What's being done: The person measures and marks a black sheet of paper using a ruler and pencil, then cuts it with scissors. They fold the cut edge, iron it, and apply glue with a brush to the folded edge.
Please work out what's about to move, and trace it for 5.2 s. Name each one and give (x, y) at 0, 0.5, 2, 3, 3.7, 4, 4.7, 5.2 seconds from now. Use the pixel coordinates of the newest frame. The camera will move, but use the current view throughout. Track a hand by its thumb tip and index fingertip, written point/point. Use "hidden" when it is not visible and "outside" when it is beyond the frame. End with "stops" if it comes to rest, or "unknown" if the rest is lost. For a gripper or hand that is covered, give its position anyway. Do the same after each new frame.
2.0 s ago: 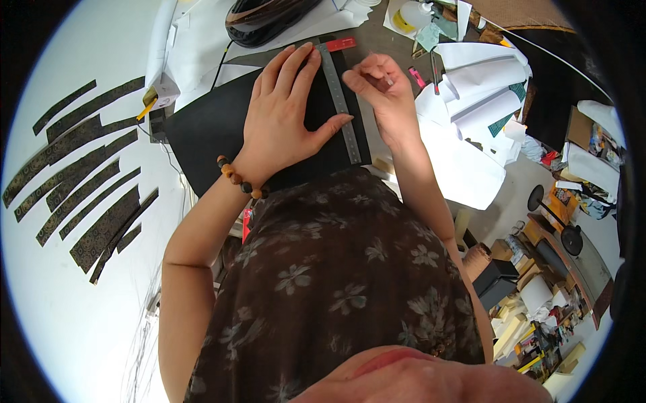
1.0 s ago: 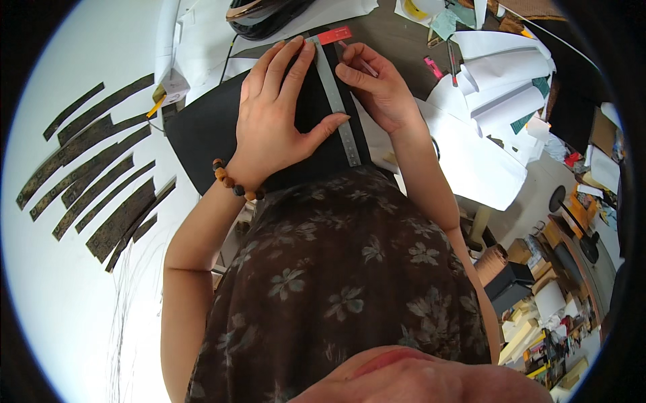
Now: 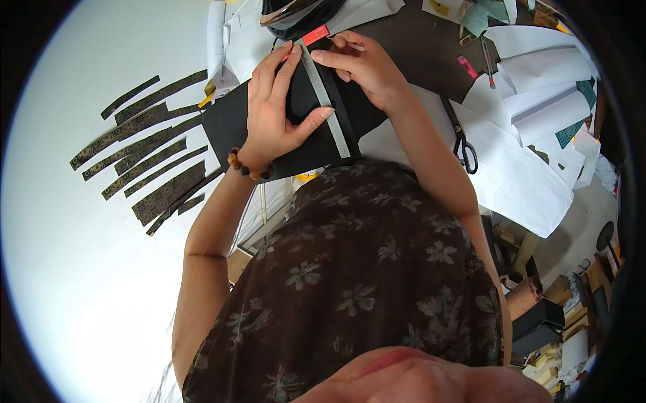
thin pink and white pen: (345, 44) (373, 89) (360, 54) (386, 46) (349, 42) (345, 42) (367, 65) (364, 63)
left hand: (331, 110)/(302, 51) (331, 110)/(303, 51) (336, 111)/(305, 50) (336, 112)/(305, 50) (336, 111)/(308, 50) (336, 111)/(309, 50) (341, 116)/(311, 50) (341, 122)/(310, 51)
right hand: (317, 59)/(340, 57) (340, 120)/(373, 105) (327, 69)/(343, 55) (381, 37)/(365, 27) (332, 38)/(343, 32) (330, 36)/(339, 31) (330, 87)/(353, 66) (331, 79)/(349, 64)

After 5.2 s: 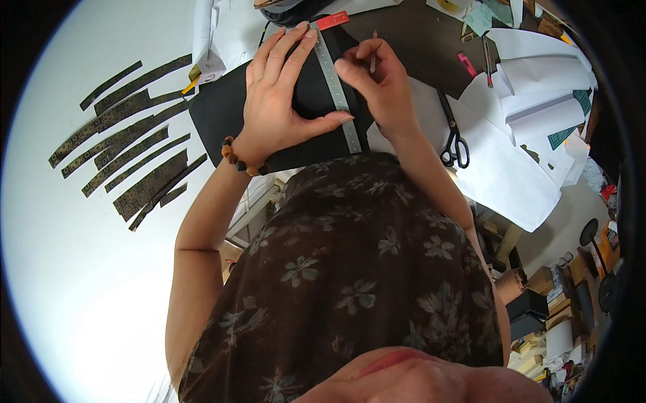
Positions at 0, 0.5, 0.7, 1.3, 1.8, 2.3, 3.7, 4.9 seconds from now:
thin pink and white pen: (373, 54) (371, 52) (364, 39) (358, 34) (380, 81) (380, 88) (368, 23) (374, 44)
right hand: (337, 68)/(356, 54) (340, 53)/(354, 48) (330, 43)/(347, 46) (329, 37)/(344, 40) (351, 102)/(369, 89) (353, 114)/(370, 100) (349, 21)/(364, 20) (353, 45)/(353, 43)

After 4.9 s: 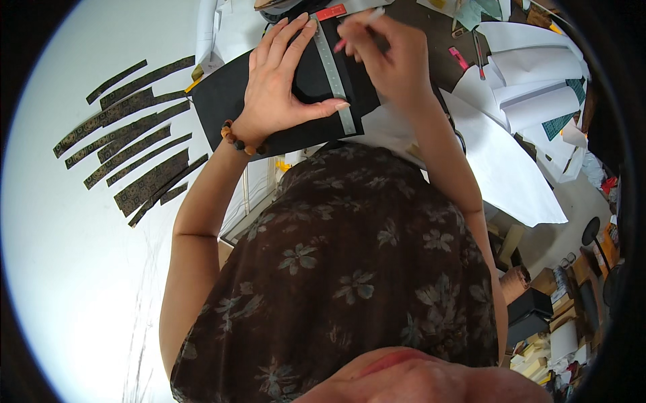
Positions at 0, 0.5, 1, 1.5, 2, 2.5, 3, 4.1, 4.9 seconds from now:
thin pink and white pen: (358, 29) (372, 83) (383, 102) (372, 41) (352, 16) (367, 66) (377, 68) (380, 104) (365, 64)
right hand: (339, 30)/(340, 30) (352, 81)/(352, 81) (364, 101)/(367, 101) (366, 37)/(368, 35) (349, 8)/(351, 9) (357, 65)/(362, 62) (366, 69)/(369, 65) (365, 97)/(371, 99) (361, 62)/(362, 62)

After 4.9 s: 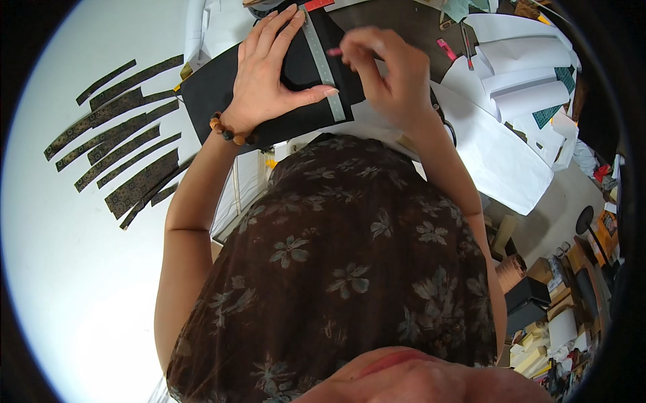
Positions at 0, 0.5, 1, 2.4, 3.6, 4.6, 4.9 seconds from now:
black sheet of paper: (290, 74) (290, 74) (278, 82) (277, 86) (276, 88) stops
metal T-ruler with red head: (321, 60) (330, 61) (404, 31) (359, 56) stops
thin pink and white pen: (353, 50) (380, 108) (424, 71) (371, 87) stops
black scissors: (441, 114) (441, 114) (441, 114) (441, 114) (440, 109) (342, 162) (344, 159)
left hand: (334, 91)/(312, 15) (331, 88)/(321, 22) (263, 48)/(244, 19) (213, 143)/(219, 124) (174, 130)/(171, 119) (310, 149)/(319, 116) (311, 150)/(318, 117)
right hand: (350, 50)/(351, 49) (355, 91)/(365, 99) (402, 65)/(401, 73) (345, 108)/(356, 61) (442, 139)/(452, 126) (344, 208)/(344, 183) (342, 206)/(344, 180)

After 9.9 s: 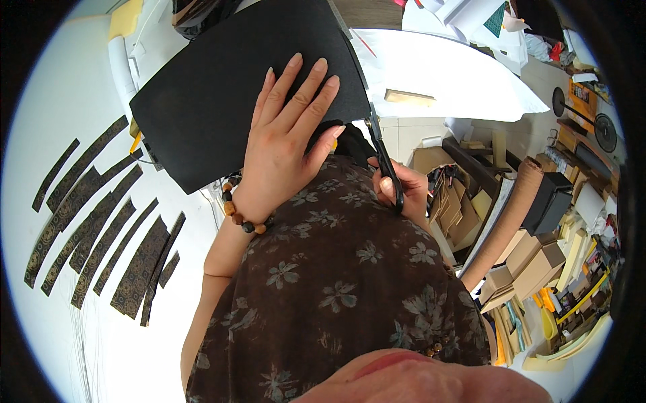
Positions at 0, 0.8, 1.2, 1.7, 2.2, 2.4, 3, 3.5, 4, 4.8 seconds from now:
black scissors: (373, 125) (382, 132) (373, 103) stops
right hand: (379, 183)/(372, 159) (399, 185)/(380, 165) (389, 164)/(372, 139) (381, 151)/(367, 128) (377, 151)/(363, 127) stops

